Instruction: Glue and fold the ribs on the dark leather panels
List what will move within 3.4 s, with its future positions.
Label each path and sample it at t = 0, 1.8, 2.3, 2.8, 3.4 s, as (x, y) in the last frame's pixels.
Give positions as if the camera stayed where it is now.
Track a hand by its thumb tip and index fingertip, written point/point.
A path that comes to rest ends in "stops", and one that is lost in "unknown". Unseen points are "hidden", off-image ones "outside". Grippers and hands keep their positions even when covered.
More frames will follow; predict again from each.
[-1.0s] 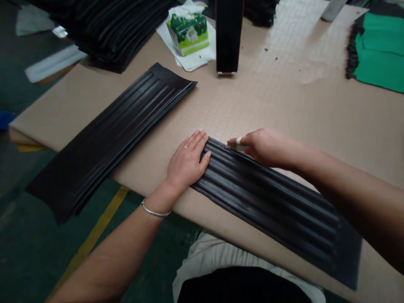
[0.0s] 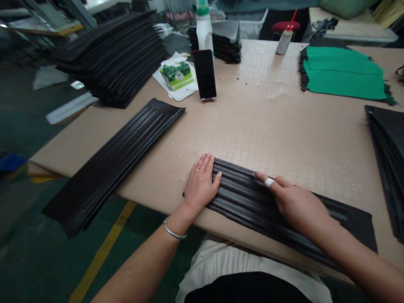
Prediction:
dark ribbed leather panel: (273, 210) (272, 213) (276, 210) (266, 210) (257, 198)
wooden creasing tool with white tape: (290, 195) (243, 164) (266, 180) (295, 201) (304, 210)
left hand: (219, 173)/(214, 157) (218, 177)/(213, 158) (218, 176)/(213, 156) (210, 168)/(214, 154) (212, 167)/(214, 156)
right hand: (267, 188)/(247, 173) (221, 171)/(222, 167) unknown

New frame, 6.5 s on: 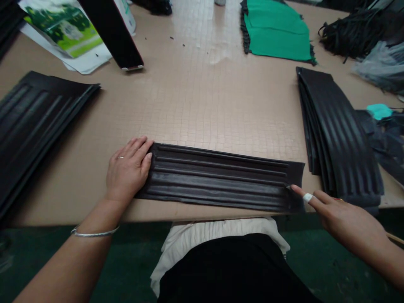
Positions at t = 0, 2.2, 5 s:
dark ribbed leather panel: (218, 178) (227, 155) (219, 154)
wooden creasing tool with white tape: (338, 212) (208, 172) hidden
left hand: (151, 156)/(154, 140) (143, 155)/(144, 138) (142, 164)/(147, 146)
right hand: (324, 208)/(295, 188) (183, 174)/(160, 168) unknown

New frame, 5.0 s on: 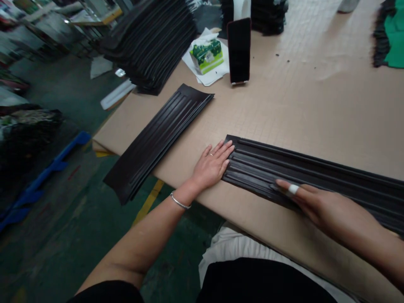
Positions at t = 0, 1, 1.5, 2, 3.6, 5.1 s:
dark ribbed leather panel: (309, 181) (291, 180) (309, 183) (288, 180) (288, 183) (304, 181)
wooden creasing tool with white tape: hidden (263, 187) (345, 222) outside hidden outside
left hand: (228, 161)/(234, 147) (226, 161)/(235, 147) (228, 163)/(234, 148) (222, 164)/(231, 150) (263, 161)/(264, 145) (335, 220)/(325, 225)

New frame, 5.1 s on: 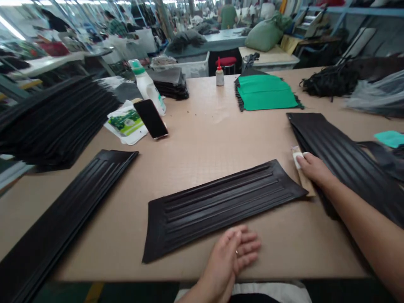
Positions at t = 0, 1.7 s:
dark ribbed leather panel: (218, 205) (213, 214)
left hand: (240, 229)/(242, 236) (203, 208)/(194, 190)
right hand: (296, 159)/(297, 165) (220, 193)/(219, 173)

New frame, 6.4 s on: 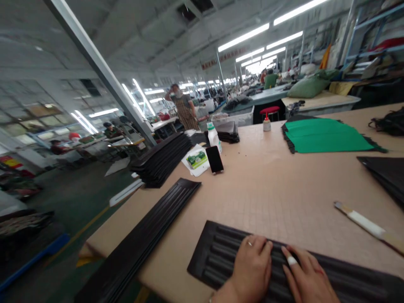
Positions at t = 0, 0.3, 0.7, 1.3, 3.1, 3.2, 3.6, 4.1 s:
dark ribbed leather panel: (278, 269) (291, 291) (296, 285) (277, 273) (303, 287) (308, 293) (290, 254) (277, 271)
left hand: (274, 262)/(277, 246) (272, 256)/(274, 243) (261, 249)/(264, 239) (222, 234)/(226, 227) (238, 228)/(238, 221) (268, 240)/(263, 234) (273, 235)/(260, 236) (270, 289)/outside
right hand: (286, 270)/(278, 251) (283, 259)/(281, 246) (267, 249)/(264, 244) (358, 274)/(357, 268) outside/(390, 276) outside/(390, 276) outside outside

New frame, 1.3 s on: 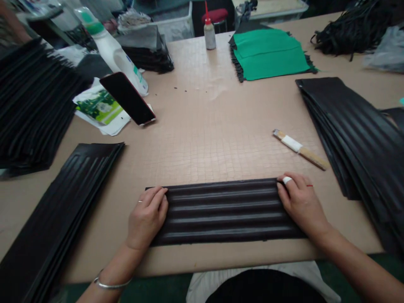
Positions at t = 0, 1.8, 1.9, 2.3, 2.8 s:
dark ribbed leather panel: (224, 210) (243, 211) (247, 212) (234, 202) (224, 210)
left hand: (167, 198)/(170, 189) (183, 187)/(184, 179) (215, 187)/(211, 182) (217, 192)/(202, 196) (218, 229)/(214, 240)
right hand: (279, 186)/(279, 182) (287, 211)/(296, 180) (286, 211)/(296, 180) (332, 200)/(342, 183) (337, 191)/(339, 171)

